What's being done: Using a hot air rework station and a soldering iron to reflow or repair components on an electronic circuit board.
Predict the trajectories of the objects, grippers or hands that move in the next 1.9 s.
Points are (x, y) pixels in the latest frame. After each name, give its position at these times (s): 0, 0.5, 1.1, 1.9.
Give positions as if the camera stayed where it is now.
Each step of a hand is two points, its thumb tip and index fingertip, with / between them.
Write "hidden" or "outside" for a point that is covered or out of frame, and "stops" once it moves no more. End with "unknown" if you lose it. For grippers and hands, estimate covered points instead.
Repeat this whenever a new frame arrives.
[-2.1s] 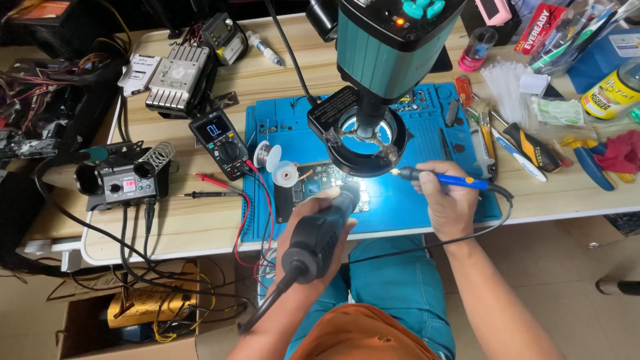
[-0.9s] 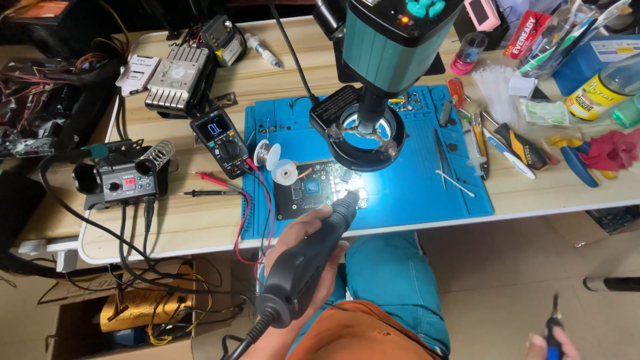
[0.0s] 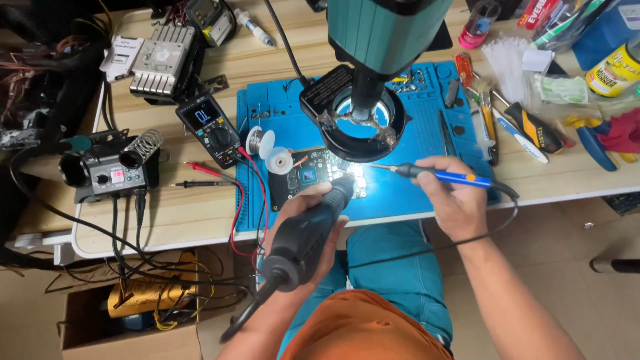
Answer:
black hot air gun: (306, 236) (315, 217) stops
blue soldering iron: (438, 175) (426, 164) (422, 164) (421, 165)
left hand: (349, 216)/(322, 193) (349, 203)/(323, 181) stops
right hand: (420, 172)/(419, 163) (408, 159)/(407, 156) stops

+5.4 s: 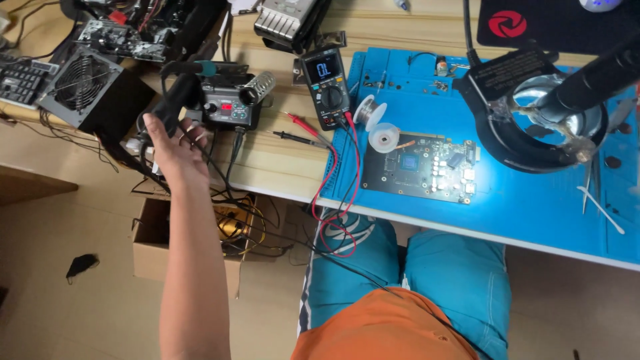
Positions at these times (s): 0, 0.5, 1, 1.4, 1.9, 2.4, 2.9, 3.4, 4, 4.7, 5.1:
black hot air gun: (172, 106) (188, 103) (186, 119) stops
blue soldering iron: hidden hidden hidden outside (598, 351) (561, 311) (504, 231) (509, 245) (522, 248) (517, 253) (507, 248)
white spool of copper desoldering wick: (384, 137) (384, 137) (384, 137) (383, 137) (386, 137) (395, 165) (434, 206) (437, 220) (449, 237) stops
left hand: (143, 119)/(173, 112) (162, 114)/(206, 124) (195, 156)/(194, 157) (390, 157)/(403, 136) (374, 145)/(396, 133) (392, 171)/(406, 164) (435, 207)/(447, 192) (440, 227)/(459, 211) (472, 242)/(482, 235) (452, 241)/(450, 248) (458, 233)/(453, 244)

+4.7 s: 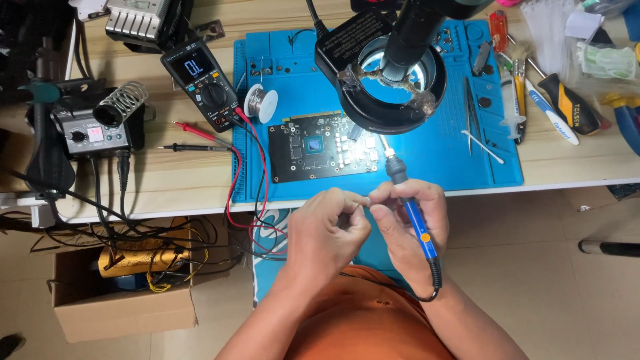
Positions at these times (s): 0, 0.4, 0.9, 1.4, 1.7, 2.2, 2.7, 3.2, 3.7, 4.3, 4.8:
blue soldering iron: (410, 205) (403, 203) (407, 204) (409, 203) (406, 203) (411, 180) (405, 166) (402, 157) (409, 160) (406, 158) (402, 161)
white spool of copper desoldering wick: (352, 206) (354, 205) (353, 208) (354, 206) (355, 206) (338, 174) (345, 164) (349, 160) (353, 163) stops
left hand: (357, 210)/(356, 216) (358, 201)/(355, 213) (361, 208)/(362, 198) (367, 208)/(365, 199) (364, 205)/(366, 205) (349, 174)/(346, 169) (350, 164)/(352, 156) (354, 166)/(357, 147) (358, 168)/(364, 153) stops
right hand: (376, 205)/(398, 188) (362, 204)/(389, 186) (374, 201)/(397, 186) (374, 201)/(398, 188) (372, 203)/(394, 188) (381, 178)/(400, 166) (369, 161)/(394, 141) (371, 152)/(389, 137) (380, 151)/(393, 138) (378, 156)/(392, 140) (371, 158)/(386, 143)

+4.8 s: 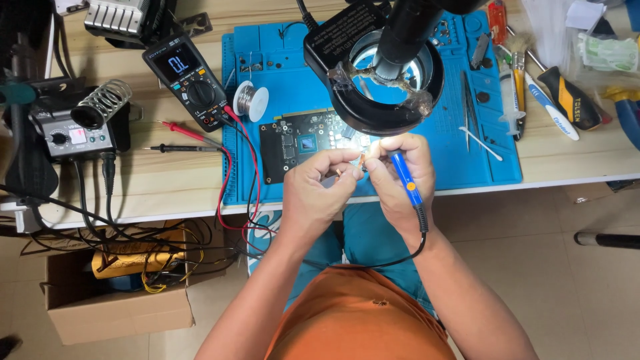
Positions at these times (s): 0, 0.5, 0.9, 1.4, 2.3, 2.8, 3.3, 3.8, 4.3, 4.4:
blue soldering iron: (398, 162) (397, 163) (396, 163) (411, 163) (461, 153) (415, 175) (404, 173) (408, 165) (374, 145) (369, 144)
white spool of copper desoldering wick: (346, 167) (346, 168) (346, 167) (338, 161) (344, 163) (347, 163) (353, 166) (345, 161) (309, 174) (309, 173)
left hand: (352, 173)/(358, 155) (355, 175)/(364, 153) (353, 166)/(362, 160) (350, 156)/(354, 154) (344, 138)/(345, 141) (357, 158)/(357, 159) (364, 159)/(364, 161) (354, 157)/(353, 161) (320, 165)/(323, 161) (320, 166)/(322, 162)
right hand: (366, 159)/(381, 144) (370, 159)/(384, 147) (365, 159)/(381, 148) (382, 154)/(399, 144) (450, 144)/(437, 131) (377, 167)/(389, 150) (371, 166)/(382, 152) (382, 156)/(393, 144) (345, 133)/(358, 110) (342, 130)/(356, 117)

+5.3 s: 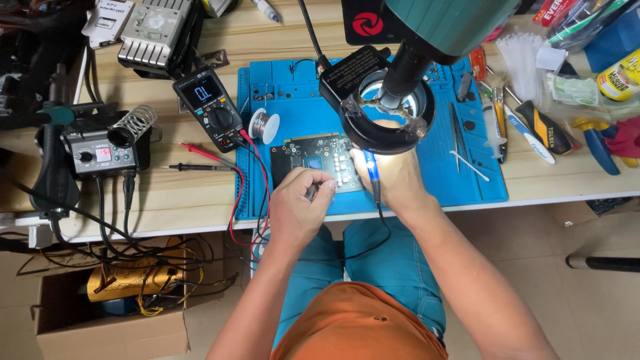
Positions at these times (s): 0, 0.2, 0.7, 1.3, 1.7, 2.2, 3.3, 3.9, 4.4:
blue soldering iron: (369, 158) (401, 131) (431, 148) (442, 160) (443, 169) (442, 170) (436, 173) (431, 173) (429, 173)
left hand: (331, 184)/(332, 182) (330, 184)/(331, 182) (346, 158)/(345, 159) (348, 157)/(346, 159) (351, 159)/(349, 162) (349, 159)/(349, 166) stops
right hand: (384, 133)/(398, 115) (401, 121)/(417, 102) (419, 142)/(418, 123) (429, 152)/(420, 135) (432, 159)/(422, 147) (432, 161)/(419, 154) (429, 165)/(417, 161) (425, 166)/(413, 161) (423, 166)/(412, 161)

